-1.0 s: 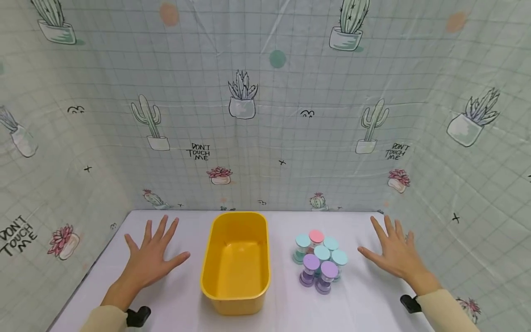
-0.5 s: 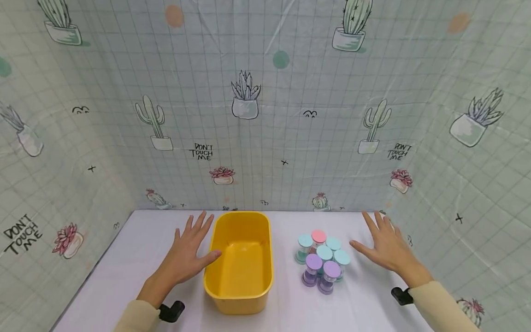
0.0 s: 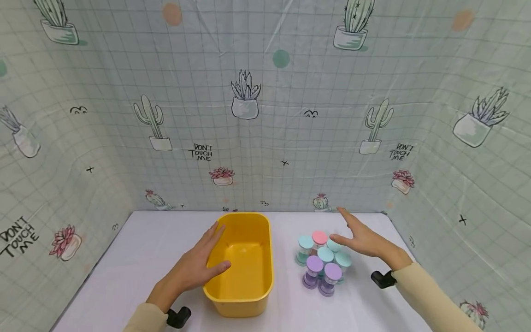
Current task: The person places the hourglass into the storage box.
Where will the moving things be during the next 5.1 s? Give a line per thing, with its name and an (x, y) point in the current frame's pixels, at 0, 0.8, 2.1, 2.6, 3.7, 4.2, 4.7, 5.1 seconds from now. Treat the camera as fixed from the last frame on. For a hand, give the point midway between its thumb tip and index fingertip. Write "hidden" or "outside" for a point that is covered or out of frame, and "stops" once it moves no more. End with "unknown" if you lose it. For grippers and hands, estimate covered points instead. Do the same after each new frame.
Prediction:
pink hourglass: (319, 243) (319, 243) (318, 242) (321, 232) (261, 200) (243, 221) (236, 231) (233, 238)
right hand: (336, 220) (313, 229) (313, 240) (317, 226) (258, 194) (239, 215) (234, 227) (231, 233)

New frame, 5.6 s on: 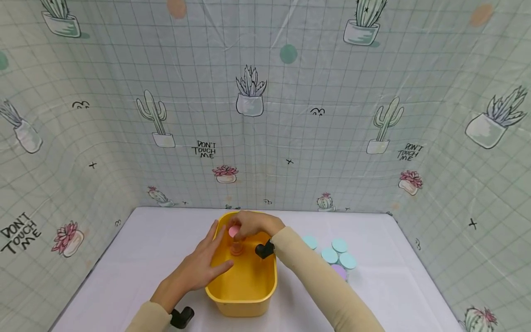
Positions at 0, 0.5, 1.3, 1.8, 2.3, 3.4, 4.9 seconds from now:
right hand: (233, 235) (232, 234) (239, 226) (264, 208) (290, 206) (302, 244) (297, 246)

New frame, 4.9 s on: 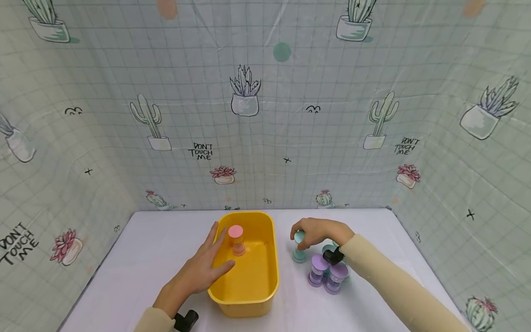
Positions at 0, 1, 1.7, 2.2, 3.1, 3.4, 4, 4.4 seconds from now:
teal hourglass: (300, 247) (279, 206) (258, 207) (253, 223) (253, 238) stops
right hand: (297, 244) (275, 202) (256, 204) (251, 219) (250, 235) stops

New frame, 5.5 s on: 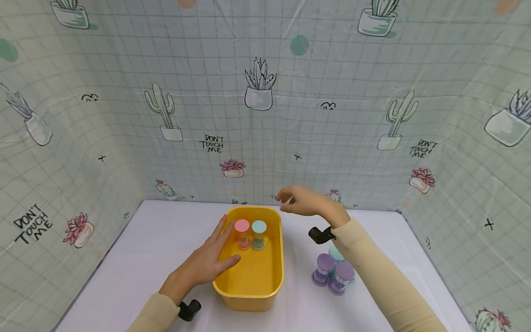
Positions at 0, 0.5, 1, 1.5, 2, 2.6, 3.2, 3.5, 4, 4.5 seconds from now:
teal hourglass: (347, 244) (347, 244) (347, 244) (347, 244) (347, 244) (346, 243) (346, 241) (345, 238) (327, 215) (303, 204)
right hand: (280, 206) (324, 216) (337, 230) (340, 240) (339, 242) (340, 244) (338, 242) (338, 236) (323, 210) (298, 199)

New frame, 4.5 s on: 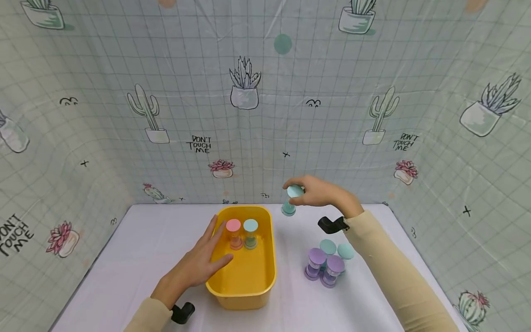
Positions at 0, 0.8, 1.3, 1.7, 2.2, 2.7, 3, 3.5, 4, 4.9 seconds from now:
teal hourglass: (292, 201) (260, 208) (247, 220) (238, 234) (235, 244) (234, 250) stops
right hand: (288, 196) (256, 204) (243, 217) (236, 230) (233, 243) (231, 249) (230, 249) (230, 246) (230, 241) (283, 218)

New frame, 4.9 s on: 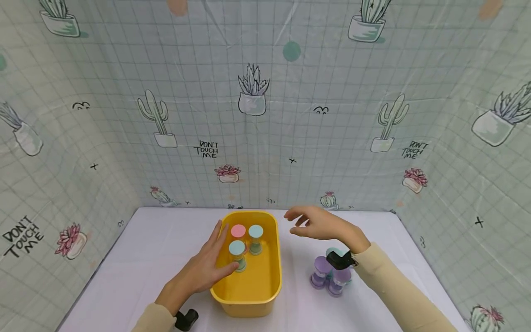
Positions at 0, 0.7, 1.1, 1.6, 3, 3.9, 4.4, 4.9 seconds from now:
teal hourglass: (333, 255) (333, 255) (333, 255) (333, 255) (330, 249) (307, 231) (288, 219) (270, 223)
right hand: (289, 224) (326, 242) (327, 252) (327, 253) (325, 249) (302, 227) (282, 215) (264, 219)

